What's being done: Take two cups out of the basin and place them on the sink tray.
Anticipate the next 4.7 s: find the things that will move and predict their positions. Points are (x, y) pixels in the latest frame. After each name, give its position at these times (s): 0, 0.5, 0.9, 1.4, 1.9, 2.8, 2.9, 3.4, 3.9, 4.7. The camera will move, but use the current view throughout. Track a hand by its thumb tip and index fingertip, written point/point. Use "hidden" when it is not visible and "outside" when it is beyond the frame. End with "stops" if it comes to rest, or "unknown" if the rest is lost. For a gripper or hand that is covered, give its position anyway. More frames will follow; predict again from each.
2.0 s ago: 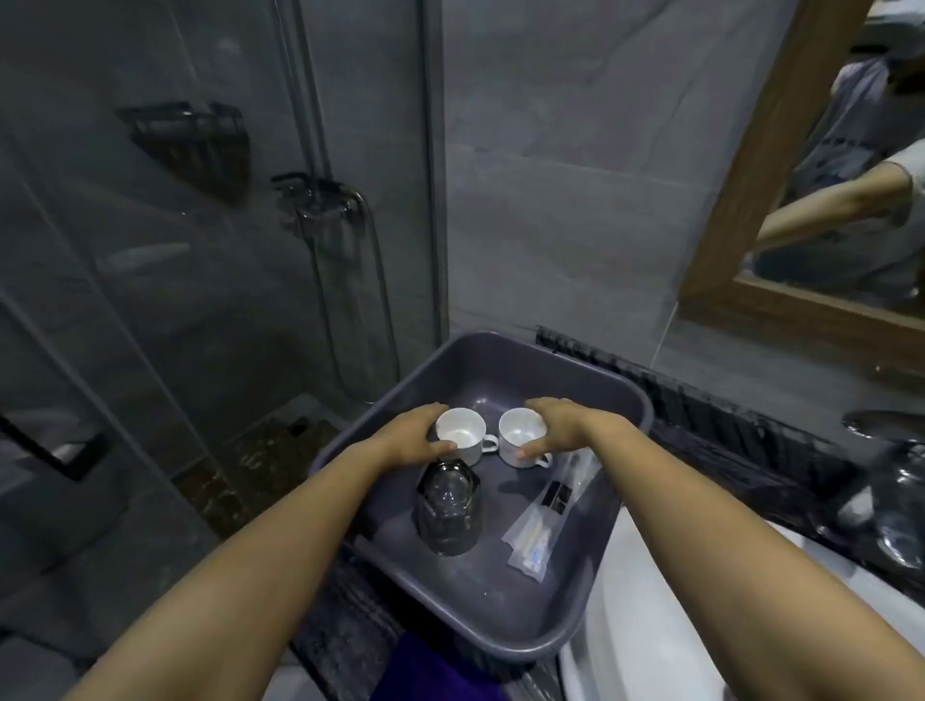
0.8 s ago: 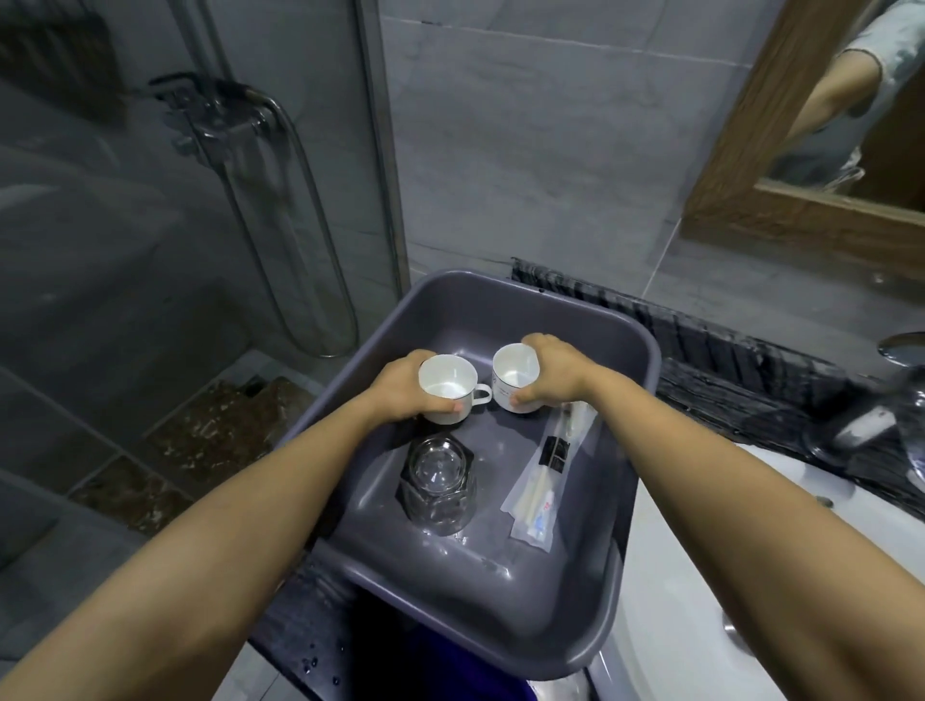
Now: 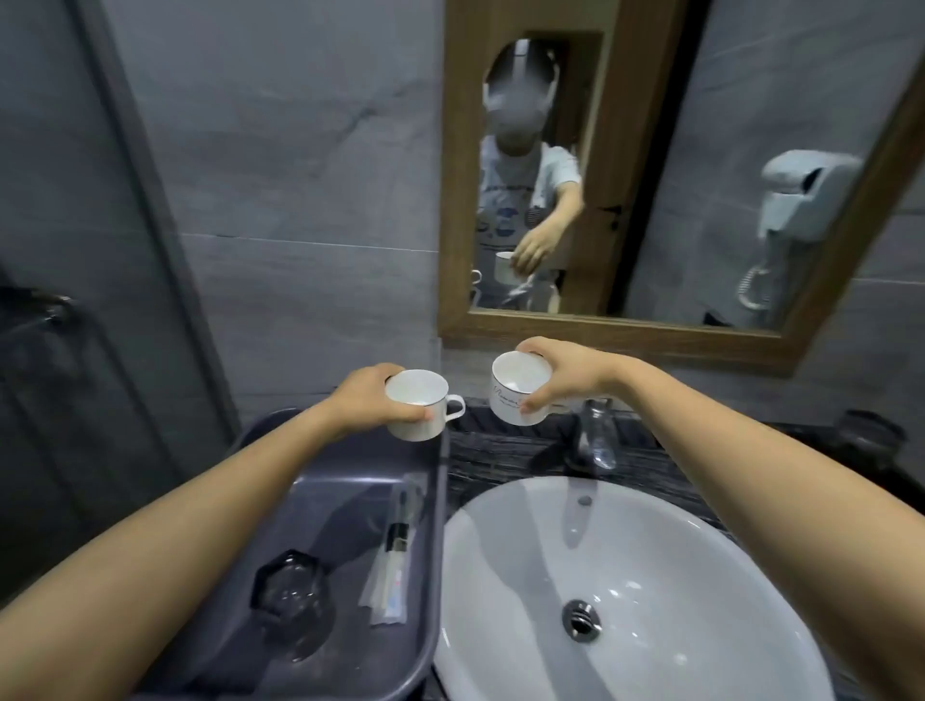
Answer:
white ceramic cup: (418, 403) (625, 473) (755, 520) (808, 528) (802, 524) (804, 519) (806, 517) (795, 510) (801, 493) (803, 491)
white ceramic cup: (520, 386) (732, 494) (864, 537) (904, 511) (893, 506) (899, 506) (895, 507) stops
left hand: (434, 413)/(419, 385) (660, 492)/(624, 450) (805, 544)/(748, 497) (862, 551)/(800, 509) (851, 544)/(795, 505) (855, 538)/(804, 502) (855, 534)/(803, 500) (848, 528)/(789, 489) (844, 509)/(792, 469) (846, 515)/(807, 468)
right hand: (521, 406)/(514, 354) (748, 533)/(732, 482) (890, 566)/(860, 491) (922, 537)/(912, 480) (917, 531)/(897, 473) (872, 509)/outside (872, 510)/outside (898, 521)/outside (856, 519)/(857, 501) (857, 499)/(845, 504)

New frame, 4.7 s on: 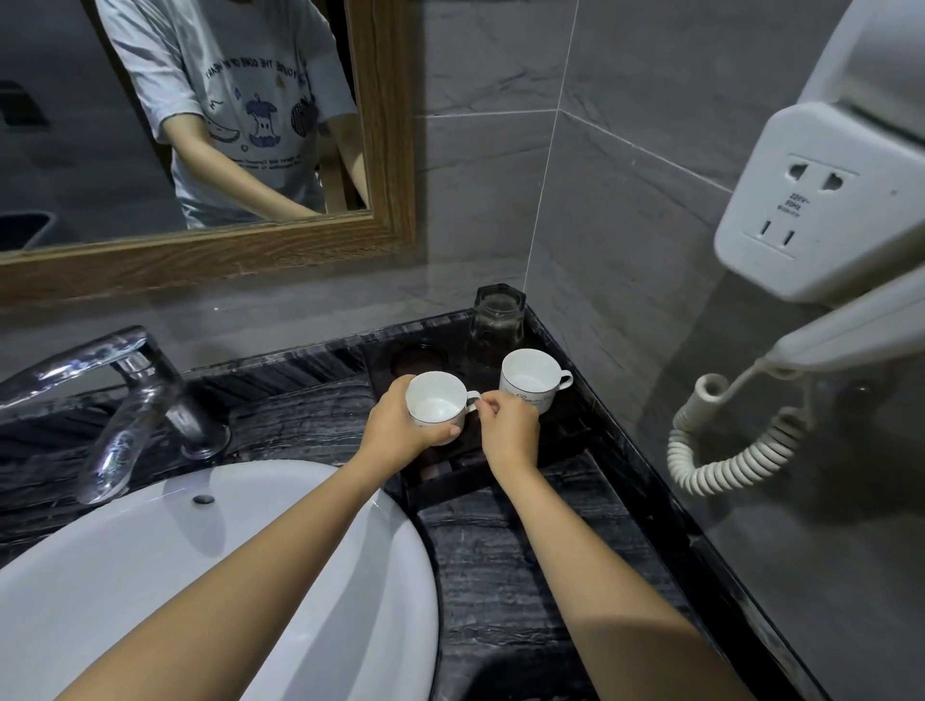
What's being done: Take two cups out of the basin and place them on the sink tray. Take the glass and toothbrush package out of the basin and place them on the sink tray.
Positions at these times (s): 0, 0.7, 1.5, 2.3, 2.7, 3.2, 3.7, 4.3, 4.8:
left hand: (460, 427)/(430, 379) (402, 434)/(373, 396) outside outside outside outside outside outside outside
right hand: (483, 397)/(478, 404) (470, 431)/(485, 413) outside/(152, 659) outside outside outside outside outside outside

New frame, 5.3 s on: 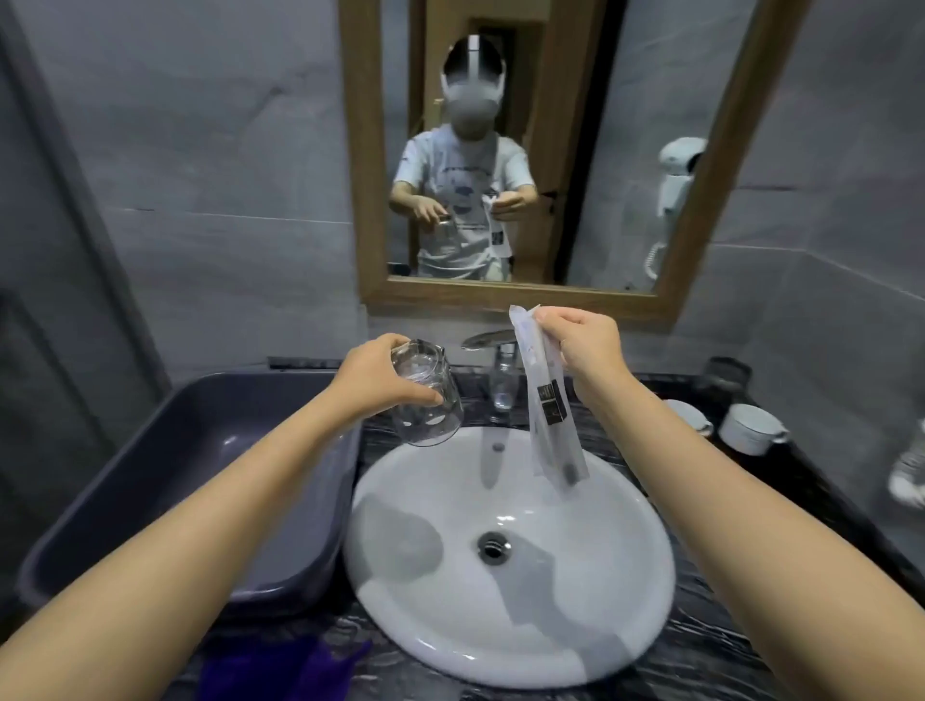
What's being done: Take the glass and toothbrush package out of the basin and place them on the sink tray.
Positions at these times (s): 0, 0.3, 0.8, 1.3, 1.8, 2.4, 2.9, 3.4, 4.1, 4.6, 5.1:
clear faceted drinking glass: (425, 392) (551, 403) (645, 405) (659, 362) (658, 365) (658, 374) stops
wrapped toothbrush packet: (549, 400) (707, 426) (818, 456) (795, 436) (776, 433) (763, 429) (761, 430) (773, 435) (761, 429) (712, 419) (662, 442)
wrapped comb packet: (555, 400) (725, 427) (850, 458) (819, 432) (793, 422) (778, 419) (777, 419) (791, 424) (780, 420) (721, 414) (684, 439)
left hand: (444, 398)/(414, 343) (575, 411)/(539, 356) (672, 409)/(625, 358) (681, 371)/(652, 332) (677, 375)/(654, 343) (674, 386)/(652, 352) (676, 386)/(655, 351) (679, 385)/(658, 353) (684, 348)/(660, 335) (721, 402)/(719, 404) (647, 431)/(659, 437)
right hand: (539, 324)/(527, 330) (707, 347)/(692, 348) (800, 377)/(796, 374) (785, 365)/(787, 363) (777, 375)/(770, 373) (763, 377)/(760, 373) (760, 376)/(759, 373) (769, 380)/(769, 376) (762, 371)/(756, 371) (713, 360)/(712, 357) (737, 475)/(733, 463)

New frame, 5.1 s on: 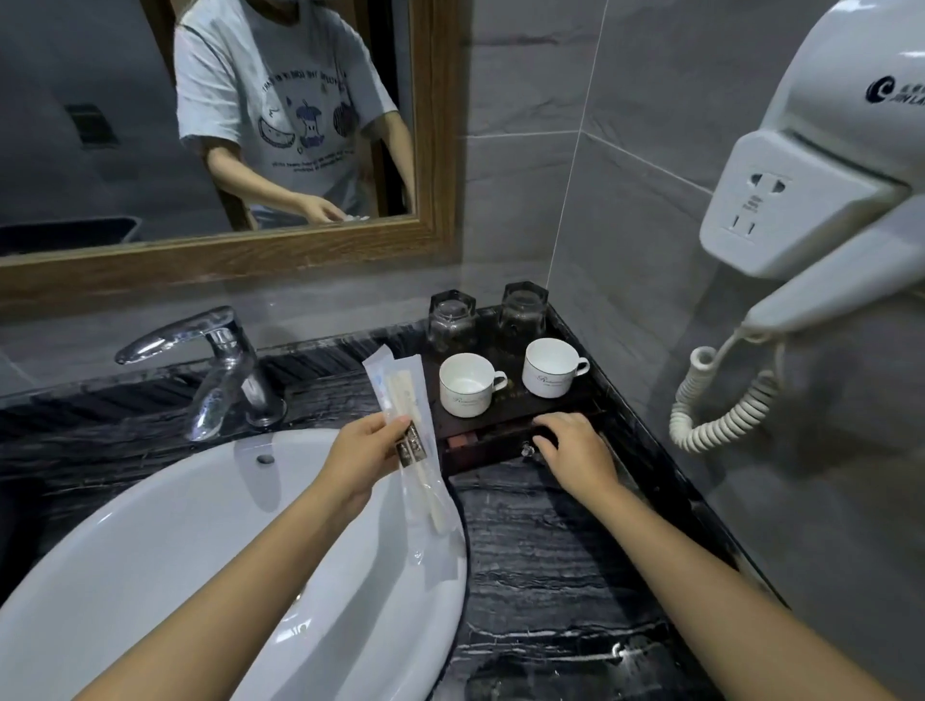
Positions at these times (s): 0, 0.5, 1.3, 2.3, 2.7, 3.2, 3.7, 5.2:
wrapped toothbrush packet: (412, 445) (427, 464) (494, 501) (494, 491) (480, 507) (445, 508) (485, 542) (434, 493)
wrapped comb packet: (421, 448) (436, 467) (505, 515) (547, 497) (551, 496) (505, 493) (544, 553) (530, 471)
dark tray drawer with small knob: (517, 441) (520, 446) (570, 506) (566, 518) stops
left hand: (410, 421)/(423, 427) (427, 439)/(440, 442) (492, 471)/(500, 474) (487, 471)/(486, 474) (484, 477)/(488, 476) (454, 425)/(480, 471) (516, 522)/(510, 516) (432, 469)/(440, 461)
right hand: (537, 434)/(536, 417) (527, 442)/(534, 433) (570, 510)/(575, 505) (560, 488)/(553, 491) (560, 475)/(551, 483) (536, 504)/(526, 498) (551, 493)/(537, 496) (527, 470)/(529, 468)

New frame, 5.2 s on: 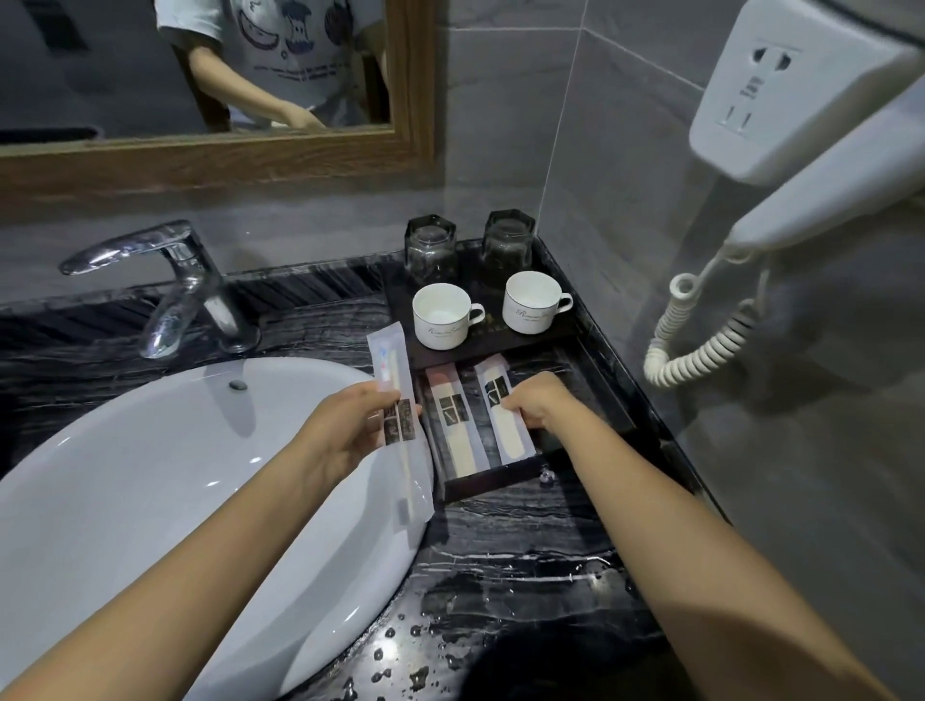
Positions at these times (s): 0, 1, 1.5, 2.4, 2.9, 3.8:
wrapped toothbrush packet: (400, 422) (438, 409) (511, 404) (534, 398) stops
wrapped comb packet: (503, 406) (497, 384) stops
left hand: (397, 398)/(408, 391) (436, 387)/(444, 377) (505, 387)/(509, 376) (437, 383)/(434, 353) (446, 394)/(436, 350) (447, 395)/(435, 350)
right hand: (501, 405)/(504, 403) (484, 389)/(488, 399) (522, 417)/(517, 419) (534, 405)/(544, 406) (536, 407)/(542, 408) (562, 419)/(564, 419)

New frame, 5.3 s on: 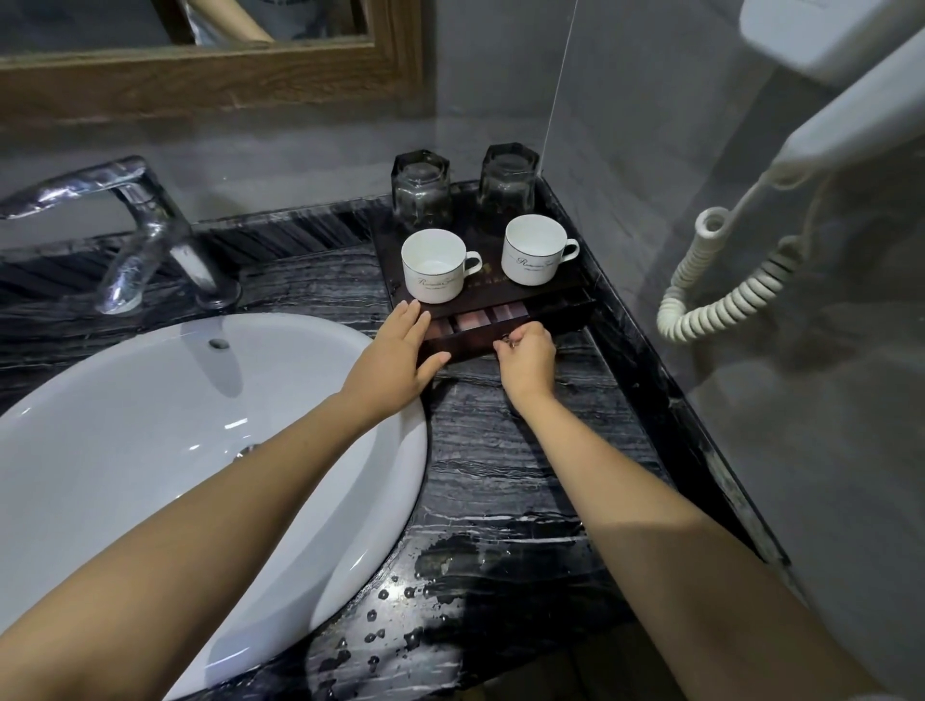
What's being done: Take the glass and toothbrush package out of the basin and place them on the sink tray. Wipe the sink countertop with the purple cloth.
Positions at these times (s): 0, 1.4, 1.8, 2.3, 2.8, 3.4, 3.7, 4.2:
left hand: (445, 350)/(422, 305) (344, 469)/(330, 419) (90, 625)/(105, 574) outside outside outside outside outside
right hand: (502, 340)/(514, 339) (373, 470)/(401, 417) (160, 583)/(201, 531) outside outside outside outside outside/(272, 669)

